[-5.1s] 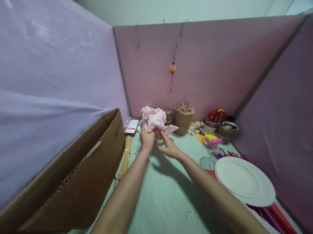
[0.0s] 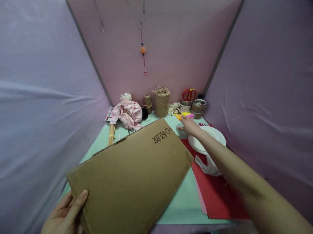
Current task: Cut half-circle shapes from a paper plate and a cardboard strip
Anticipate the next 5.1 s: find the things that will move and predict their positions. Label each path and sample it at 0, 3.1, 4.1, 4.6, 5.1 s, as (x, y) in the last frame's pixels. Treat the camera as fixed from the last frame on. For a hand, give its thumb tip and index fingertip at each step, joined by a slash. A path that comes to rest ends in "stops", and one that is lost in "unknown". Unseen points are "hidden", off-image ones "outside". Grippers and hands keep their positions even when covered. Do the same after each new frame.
folded brown cardboard strip: (134, 175) (142, 136) (143, 126) (155, 119) (158, 122)
left hand: (91, 191)/(87, 180) (113, 107)/(113, 110) (120, 97)/(120, 100) unknown
right hand: (178, 128)/(179, 119) outside (170, 221)/(166, 230) (164, 214)/(160, 193) (160, 201)/(157, 183)

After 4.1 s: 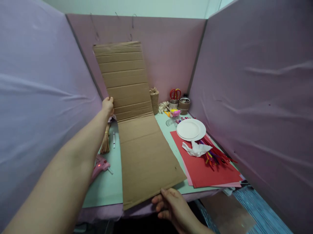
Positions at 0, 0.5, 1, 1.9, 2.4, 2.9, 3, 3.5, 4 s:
folded brown cardboard strip: (136, 118) (146, 113) (148, 116) (149, 120) stops
small white paper plate: (190, 129) (190, 129) (190, 129) (188, 129) (167, 166) (164, 169) (163, 170) (159, 168) (156, 167)
right hand: (160, 187)/(158, 198) (156, 185)/(152, 171) (153, 179)/(150, 166) (192, 127)/(197, 122) (179, 173)/(173, 174) (174, 179)/(169, 181) (174, 177)/(170, 180) (171, 161)/(168, 162) (169, 158)/(165, 161)

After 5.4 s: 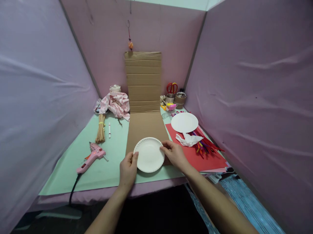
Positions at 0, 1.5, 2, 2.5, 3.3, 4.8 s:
large white paper plate: (184, 122) (184, 122) (184, 122) (184, 122) (184, 122) (192, 106)
clear plastic protractor: (165, 115) (164, 116) (151, 147) (152, 151) (152, 153) (200, 101)
left hand: (138, 152)/(139, 157) (150, 168)/(148, 155) (151, 168)/(148, 156) (151, 168)/(146, 152) (146, 161)/(142, 148) unknown
right hand: (161, 147)/(159, 145) (159, 113)/(159, 109) (152, 142)/(148, 140) (151, 148)/(148, 146) (158, 155)/(154, 151) (203, 107)/(204, 107)

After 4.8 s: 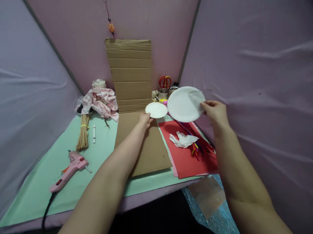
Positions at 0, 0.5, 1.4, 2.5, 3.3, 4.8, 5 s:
large white paper plate: (186, 104) (146, 143) (131, 195) (137, 190) (132, 185) (135, 182) (130, 172)
clear plastic protractor: (196, 99) (158, 122) (142, 168) (146, 153) (141, 159) (163, 138) (174, 132)
right hand: (198, 105)/(199, 105) (164, 125)/(167, 125) (151, 161)/(145, 155) (153, 152)/(156, 154) (148, 154)/(147, 150) (164, 138)/(161, 139) (177, 128)/(176, 129)

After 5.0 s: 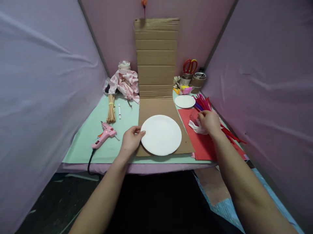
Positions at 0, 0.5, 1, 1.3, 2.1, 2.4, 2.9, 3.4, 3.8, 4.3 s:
large white paper plate: (161, 135) (164, 116) (164, 123) (166, 122) (167, 141) (167, 140) (166, 138) (168, 137) (165, 132) (166, 133)
left hand: (146, 131)/(143, 129) (138, 123)/(143, 124) (146, 124)/(141, 119) (145, 124)/(146, 124) (154, 148)/(158, 141) (157, 149)/(157, 145) (157, 148)/(156, 146) (161, 150)/(158, 145) (156, 144)/(153, 148) (154, 138)/(154, 142)
right hand: (199, 112)/(197, 114) (181, 120)/(179, 123) (178, 123)/(177, 126) (183, 122)/(181, 121) (179, 146)/(176, 138) (177, 146)/(179, 142) (180, 141)/(186, 141) (182, 142)/(188, 141) (182, 137)/(187, 142) (181, 131)/(188, 140)

